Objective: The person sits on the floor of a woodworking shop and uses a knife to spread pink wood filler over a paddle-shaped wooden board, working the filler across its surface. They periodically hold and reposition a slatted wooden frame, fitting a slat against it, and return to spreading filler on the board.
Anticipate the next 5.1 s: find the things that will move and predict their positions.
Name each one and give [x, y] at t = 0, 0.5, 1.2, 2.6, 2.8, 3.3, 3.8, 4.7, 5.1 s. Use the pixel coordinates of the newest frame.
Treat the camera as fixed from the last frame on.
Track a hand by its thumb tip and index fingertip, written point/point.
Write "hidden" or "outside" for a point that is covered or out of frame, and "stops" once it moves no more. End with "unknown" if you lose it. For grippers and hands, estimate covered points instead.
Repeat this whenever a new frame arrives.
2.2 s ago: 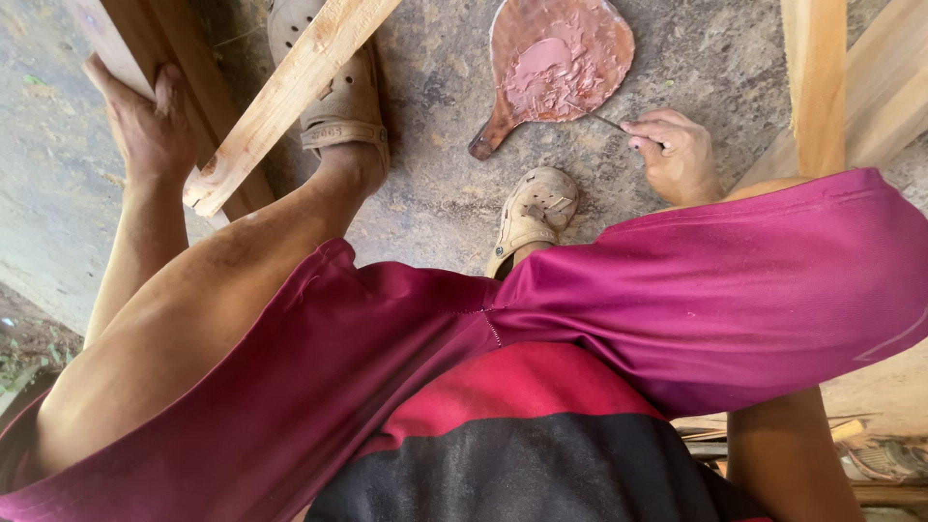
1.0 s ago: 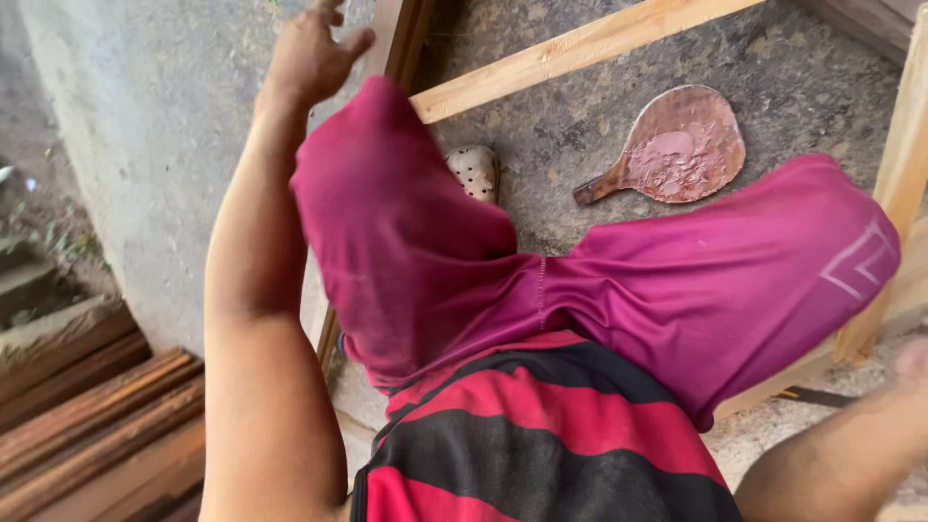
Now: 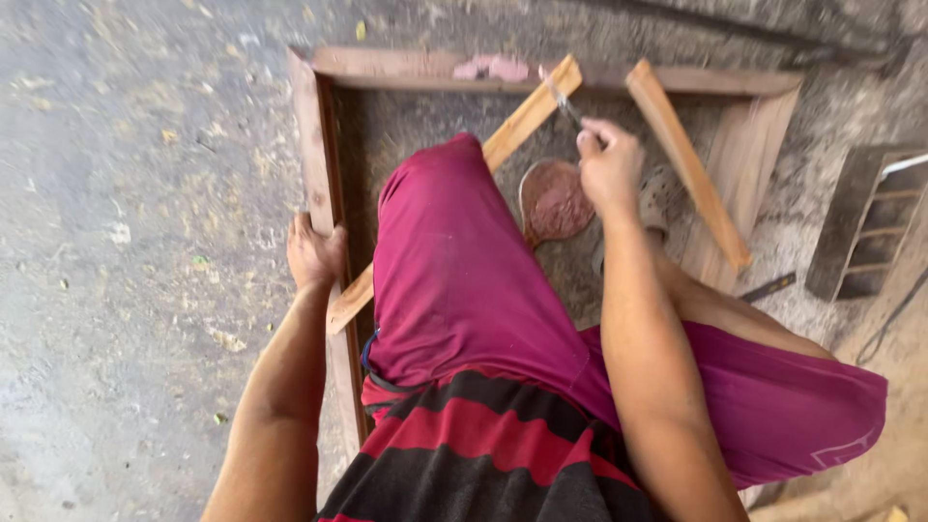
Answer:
black-handled knife: [567, 107] [575, 101] [564, 118] [565, 111] [558, 115] [560, 117] [546, 117] [544, 127] [555, 122]
right hand: [586, 133]/[588, 117] [588, 125]/[589, 112] [580, 147]/[581, 133] [574, 135]/[574, 118] [562, 152]/[569, 128] [557, 152]/[566, 123] [540, 150]/[553, 127] [551, 155]/[552, 131] [560, 151]/[560, 129]

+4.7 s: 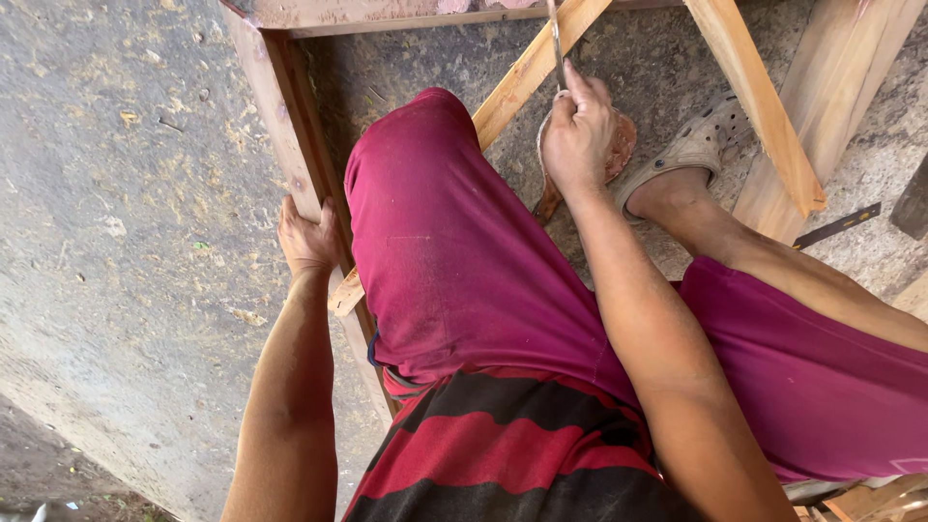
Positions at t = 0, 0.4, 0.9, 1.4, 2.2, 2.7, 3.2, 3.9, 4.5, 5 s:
black-handled knife: [558, 55] [572, 48] [575, 56] [547, 50] [522, 53] [607, 22] [674, 71] [561, 82] [565, 51] [573, 53]
right hand: [568, 93]/[570, 58] [579, 88]/[580, 55] [585, 85]/[580, 55] [567, 83]/[557, 62] [555, 77]/[546, 68] [639, 56]/[632, 44] [709, 103]/[700, 82] [579, 93]/[576, 80] [564, 67]/[554, 44] [578, 70]/[568, 41]

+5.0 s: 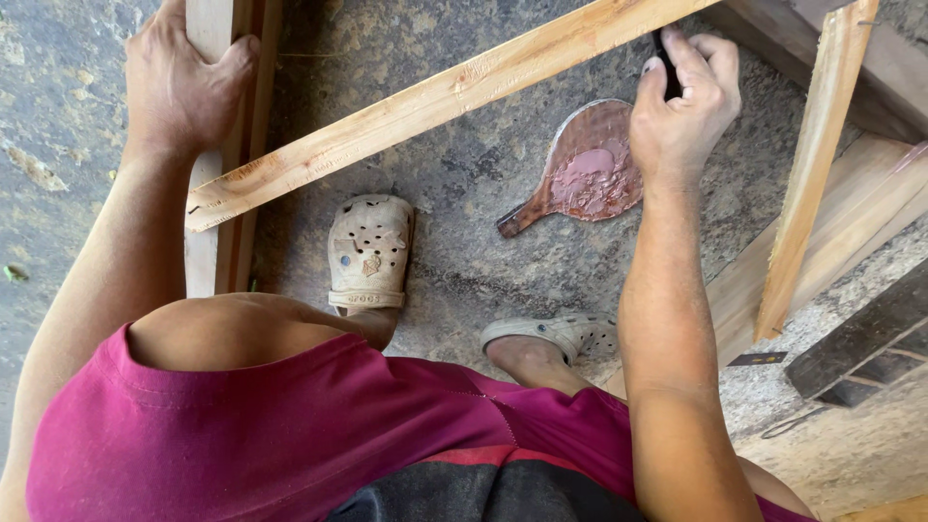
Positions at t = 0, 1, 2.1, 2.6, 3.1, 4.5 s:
black-handled knife: [663, 46] [668, 42] [671, 28] [677, 23] [653, 35] [653, 29]
right hand: [656, 71]/[667, 28] [668, 70]/[672, 27] [674, 52]/[671, 15] [682, 54]/[679, 19] [660, 60]/[652, 19] [652, 39]/[652, 6]

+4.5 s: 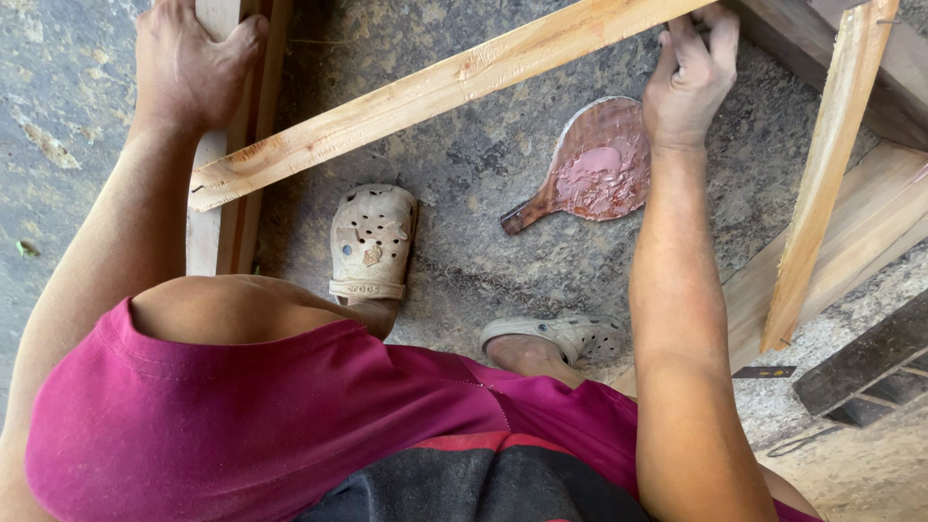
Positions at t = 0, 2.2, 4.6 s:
black-handled knife: [668, 28] [691, 30] [706, 36]
right hand: [668, 38]/[669, 4] [683, 46]/[699, 8] [688, 38]/[700, 4]

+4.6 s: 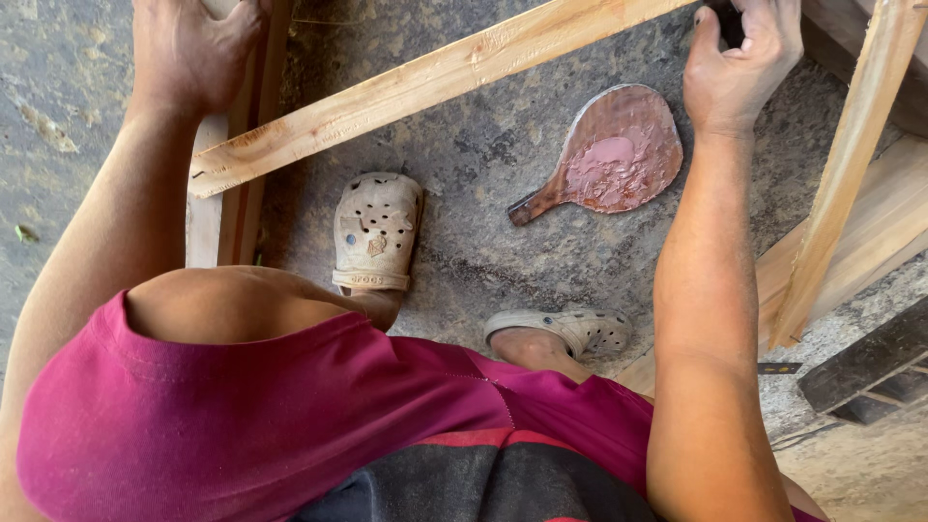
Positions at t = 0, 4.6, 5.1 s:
black-handled knife: [726, 20] [730, 5] [745, 2]
left hand: [246, 1]/[229, 3] [266, 11]/[245, 8] unknown
right hand: [707, 22]/outside [728, 31]/outside [751, 33]/[753, 4]

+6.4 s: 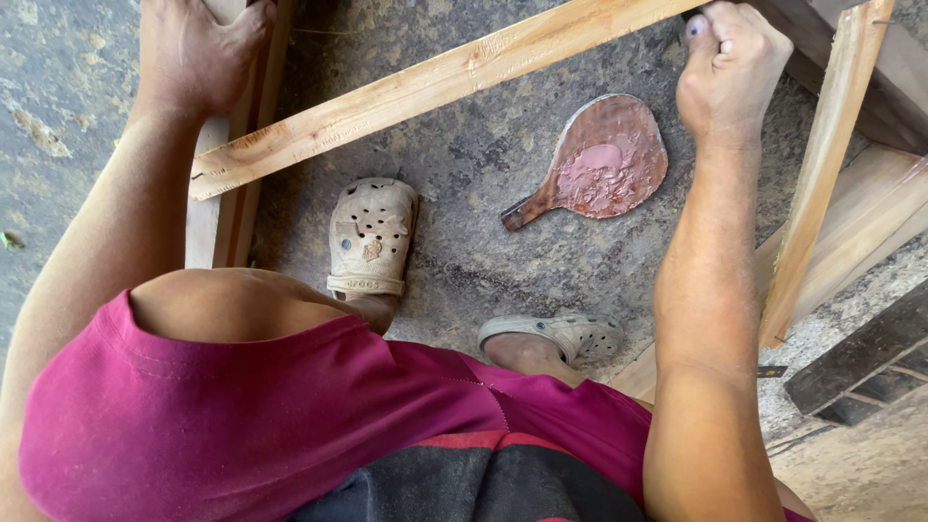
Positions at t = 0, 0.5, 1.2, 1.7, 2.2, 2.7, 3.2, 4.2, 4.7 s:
black-handled knife: [690, 16] [711, 11] [771, 195] [655, 233] [644, 234] [687, 248] [670, 222] [667, 229] [637, 224]
wooden paddle with pink filler: [606, 160] [606, 160] [606, 160] [610, 162] [589, 150] [654, 164] [668, 138] [641, 142] [661, 163]
left hand: [255, 15]/outside [258, 3]/outside outside [510, 221]/[475, 211] [501, 201]/[496, 180] [596, 226]/[580, 214] [628, 211]/[610, 202] [575, 202]/[567, 185] [605, 207]/[599, 184]
right hand: [705, 34]/[700, 17] [721, 30]/[721, 13] [770, 224]/[765, 221] [673, 248]/[672, 242] [659, 258]/[661, 243] [684, 278]/[692, 259] [659, 259]/[680, 239] [669, 262]/[679, 243] [638, 254]/[645, 235]

